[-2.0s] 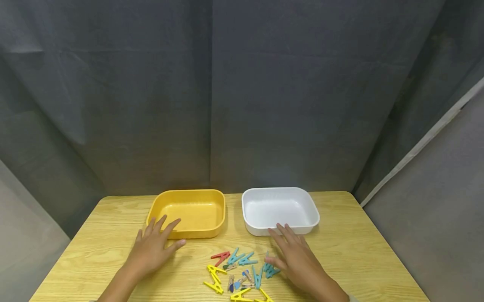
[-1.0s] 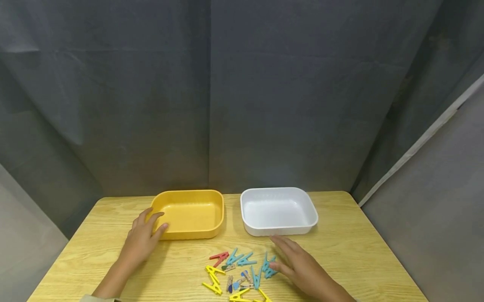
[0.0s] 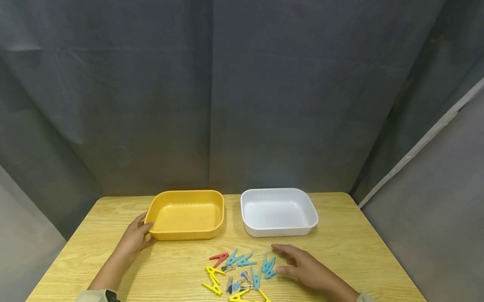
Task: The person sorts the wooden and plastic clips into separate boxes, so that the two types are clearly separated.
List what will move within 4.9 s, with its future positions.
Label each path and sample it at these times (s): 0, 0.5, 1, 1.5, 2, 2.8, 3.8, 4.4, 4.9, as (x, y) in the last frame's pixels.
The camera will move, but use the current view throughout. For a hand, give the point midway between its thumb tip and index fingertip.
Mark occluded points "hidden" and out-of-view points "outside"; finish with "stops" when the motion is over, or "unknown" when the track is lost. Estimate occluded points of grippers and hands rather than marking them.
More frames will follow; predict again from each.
blue plastic clothespin: (270, 272) (270, 272) (270, 272) (272, 272) (274, 273) (275, 271) (266, 266) (253, 252) (241, 244)
right hand: (280, 253) (280, 257) (281, 261) (282, 261) (283, 261) (287, 262) (280, 257) (267, 247) (256, 239)

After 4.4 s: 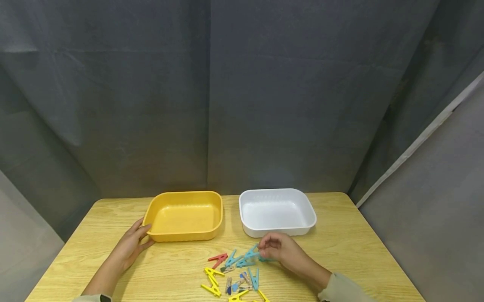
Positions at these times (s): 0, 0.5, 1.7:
blue plastic clothespin: (252, 253) (240, 245) (213, 224)
right hand: (266, 247) (254, 240) (228, 220)

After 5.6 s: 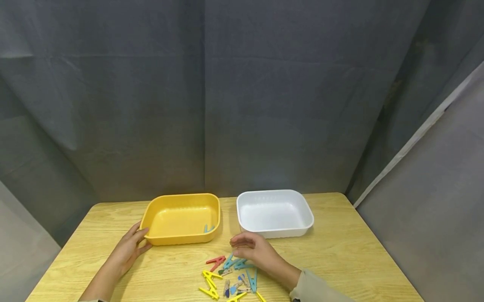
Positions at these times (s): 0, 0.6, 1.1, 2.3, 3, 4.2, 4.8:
blue plastic clothespin: hidden hidden (266, 258) (267, 258) (265, 256) (234, 242) (221, 234)
right hand: (239, 244) (256, 245) (270, 248) (275, 254) (274, 251) (245, 238) (231, 230)

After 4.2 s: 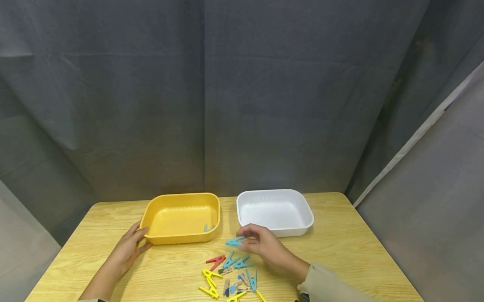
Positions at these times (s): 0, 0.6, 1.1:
blue plastic clothespin: (234, 242) (221, 233) (210, 225)
right hand: (245, 238) (231, 229) (221, 222)

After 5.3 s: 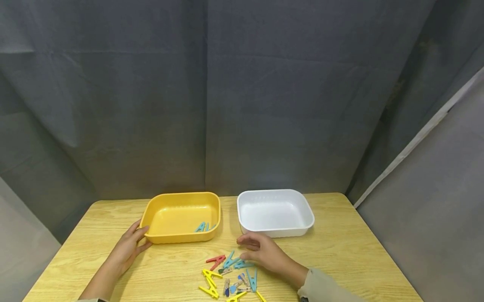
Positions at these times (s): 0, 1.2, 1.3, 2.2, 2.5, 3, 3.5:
blue plastic clothespin: (241, 264) (242, 263) (242, 262) (238, 253) (232, 249) (221, 240) (213, 230)
right hand: (245, 245) (251, 256) (252, 256) (249, 247) (243, 244) (233, 235) (224, 226)

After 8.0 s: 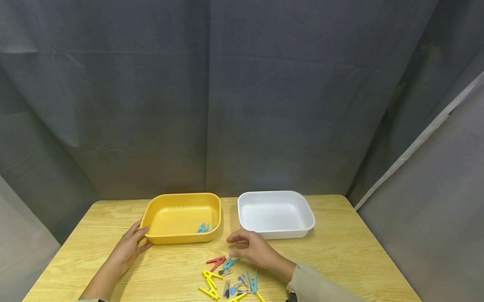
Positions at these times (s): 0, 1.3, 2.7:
blue plastic clothespin: (230, 263) (229, 263) (223, 250)
right hand: (236, 243) (239, 254) (234, 244)

